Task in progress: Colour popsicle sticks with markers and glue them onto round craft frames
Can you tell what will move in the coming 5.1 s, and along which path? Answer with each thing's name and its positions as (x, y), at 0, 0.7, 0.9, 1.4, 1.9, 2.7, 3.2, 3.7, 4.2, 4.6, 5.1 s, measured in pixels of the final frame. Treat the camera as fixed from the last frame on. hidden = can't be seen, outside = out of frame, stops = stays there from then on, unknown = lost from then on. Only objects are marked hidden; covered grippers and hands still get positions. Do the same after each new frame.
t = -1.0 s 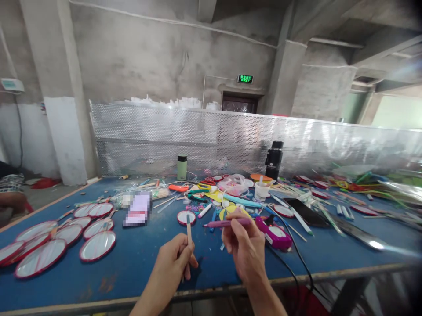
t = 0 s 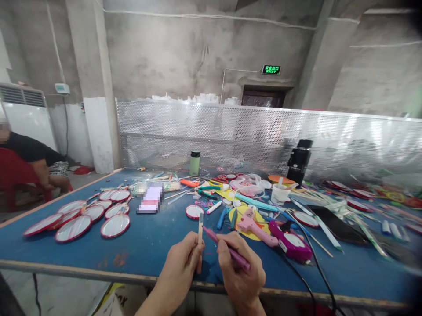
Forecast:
pink marker: (228, 249) (223, 246) stops

